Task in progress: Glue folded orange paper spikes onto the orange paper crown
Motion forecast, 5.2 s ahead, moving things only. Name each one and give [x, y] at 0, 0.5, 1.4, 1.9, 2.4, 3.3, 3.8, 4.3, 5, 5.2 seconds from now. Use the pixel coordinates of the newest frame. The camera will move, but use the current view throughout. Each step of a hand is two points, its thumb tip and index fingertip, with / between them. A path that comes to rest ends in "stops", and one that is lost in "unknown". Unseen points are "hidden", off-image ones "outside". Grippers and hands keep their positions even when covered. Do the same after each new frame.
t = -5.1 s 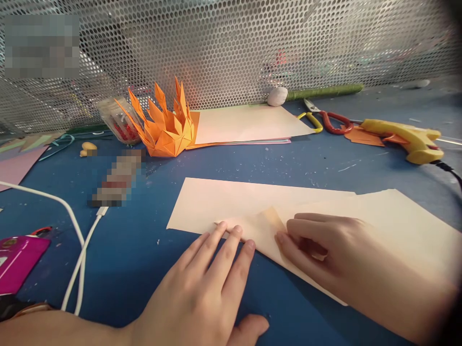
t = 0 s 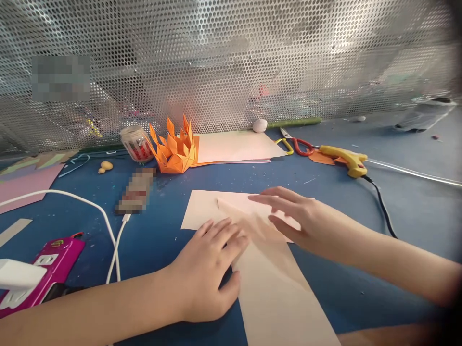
cream rectangular paper sheet: [274, 284] [267, 273] [241, 201] stops
left hand: [239, 273]/[252, 243] [242, 254]/[243, 235] [233, 229]/[247, 216] [225, 221]/[233, 228] [223, 223]/[240, 221] [223, 222]/[237, 214] [223, 223]/[237, 212] [223, 224]/[236, 211] [220, 227]/[243, 221] [232, 233]/[252, 236]

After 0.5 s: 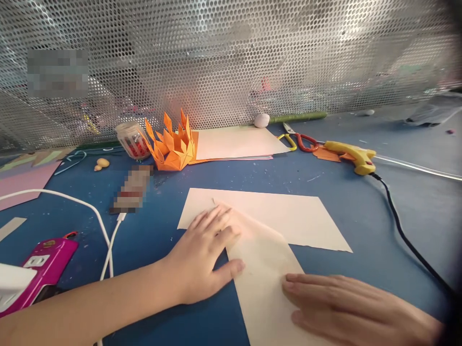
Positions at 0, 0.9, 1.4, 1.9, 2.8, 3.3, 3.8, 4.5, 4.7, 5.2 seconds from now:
cream rectangular paper sheet: [266, 279] [240, 201] [242, 201] [237, 202] stops
left hand: [239, 258]/[241, 237] [230, 230]/[246, 216] [222, 221]/[230, 229] [220, 224]/[239, 221] [221, 222]/[235, 214] [221, 224]/[235, 212] [221, 225]/[235, 211] [217, 228]/[242, 221] [229, 234]/[251, 237] [234, 237]/[240, 245]

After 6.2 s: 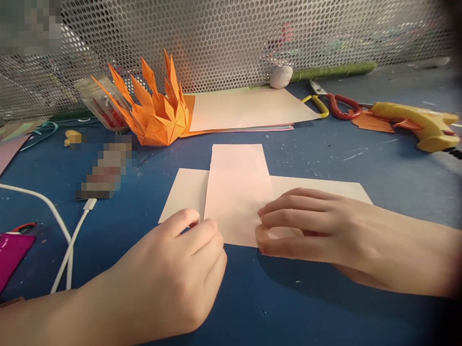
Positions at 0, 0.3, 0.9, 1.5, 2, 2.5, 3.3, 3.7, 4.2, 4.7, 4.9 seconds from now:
cream rectangular paper sheet: [238, 195] [239, 196] [247, 203] [278, 230] [298, 202] [318, 266] outside outside outside outside outside
left hand: [218, 257]/[211, 265] [201, 248]/[188, 277] [236, 254]/[214, 199] [223, 232]/[232, 201] [218, 252]/[192, 263] [205, 236]/[245, 232] [264, 282]/[249, 280] [255, 271]/[240, 289] [255, 271]/[236, 294] [257, 276]/[235, 296] [258, 277]/[236, 297]
right hand: [303, 238]/[265, 254] [322, 235]/[280, 258] [271, 221]/[255, 168] [289, 205]/[265, 184] [322, 173]/[321, 176] [318, 191]/[309, 202] [266, 265]/[267, 279] [256, 268]/[262, 281] [259, 269]/[266, 283] [259, 272]/[269, 288] [256, 274]/[263, 284]

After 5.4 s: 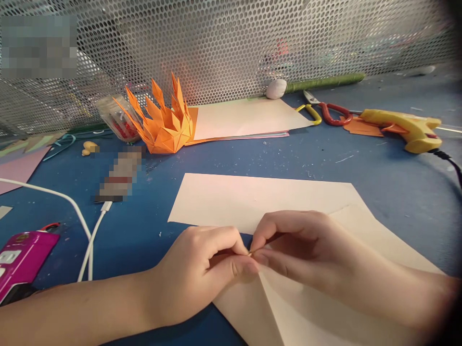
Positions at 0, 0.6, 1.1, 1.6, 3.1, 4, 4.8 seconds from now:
cream rectangular paper sheet: [325, 309] [324, 311] [322, 311] [319, 309] [328, 268] [323, 272] [322, 268]
cream folded paper triangle: hidden hidden hidden hidden [245, 254] [243, 250] [224, 223]
left hand: [254, 256]/[235, 275] [255, 254]/[237, 274] [254, 260]/[239, 280] [255, 255]/[242, 279] [234, 234]/[243, 225] [218, 238]/[241, 222] [227, 260]/[246, 243]
right hand: [249, 265]/[256, 264] [248, 261]/[254, 261] [252, 260]/[259, 268] [250, 260]/[260, 267] [274, 207]/[272, 216] [278, 212]/[278, 223] [284, 208]/[282, 222]

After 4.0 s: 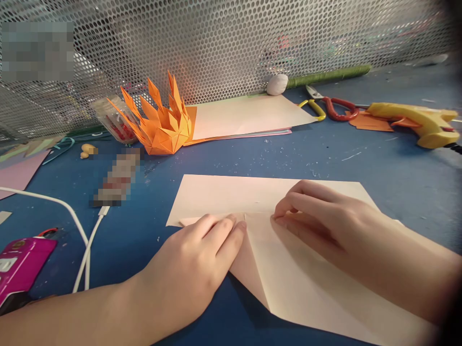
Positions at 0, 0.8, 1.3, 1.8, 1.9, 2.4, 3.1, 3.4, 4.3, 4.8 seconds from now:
cream rectangular paper sheet: [332, 284] [331, 277] [332, 248] [335, 239] [335, 237] [338, 232] [338, 227] [338, 225] [341, 219] [332, 194]
cream folded paper triangle: [244, 258] [224, 228] [215, 206] [214, 210] [214, 210] [216, 211] [216, 211] [216, 211] [216, 211] [224, 222]
left hand: [217, 245]/[242, 227] [226, 269]/[248, 250] [238, 253]/[240, 225] [229, 258]/[245, 243] [228, 263]/[248, 245] [223, 277]/[254, 253] [224, 271]/[255, 251] [222, 269]/[253, 251] [219, 275]/[255, 258] [219, 227]/[220, 196]
right hand: [281, 216]/[282, 227] [288, 211]/[286, 226] [288, 191]/[301, 197] [290, 191]/[305, 194] [289, 190]/[305, 193] [292, 188]/[307, 190] [292, 184]/[311, 188] [296, 184]/[310, 188] [291, 181]/[315, 185] [303, 161]/[299, 160]

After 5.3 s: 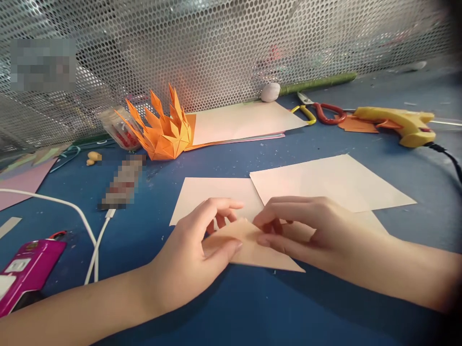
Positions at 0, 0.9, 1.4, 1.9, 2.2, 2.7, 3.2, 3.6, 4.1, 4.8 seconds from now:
cream folded paper triangle: [249, 246] [254, 287] [255, 290] [256, 292] [255, 292] [255, 293] [250, 284] [253, 288] [253, 290] [224, 225]
left hand: [232, 233]/[240, 209] [244, 244]/[227, 266] [245, 247]/[226, 268] [247, 248]/[225, 270] [249, 250]/[224, 272] [250, 250]/[223, 275] [244, 241]/[216, 266] [246, 245]/[222, 270] [249, 248]/[227, 273] [215, 206]/[204, 224]
right hand: [256, 239]/[257, 239] [257, 240]/[257, 249] [264, 244]/[263, 255] [267, 242]/[275, 256] [271, 240]/[280, 259] [270, 239]/[281, 257] [274, 215]/[277, 223] [255, 240]/[257, 250] [262, 245]/[265, 254] [311, 233]/[328, 258]

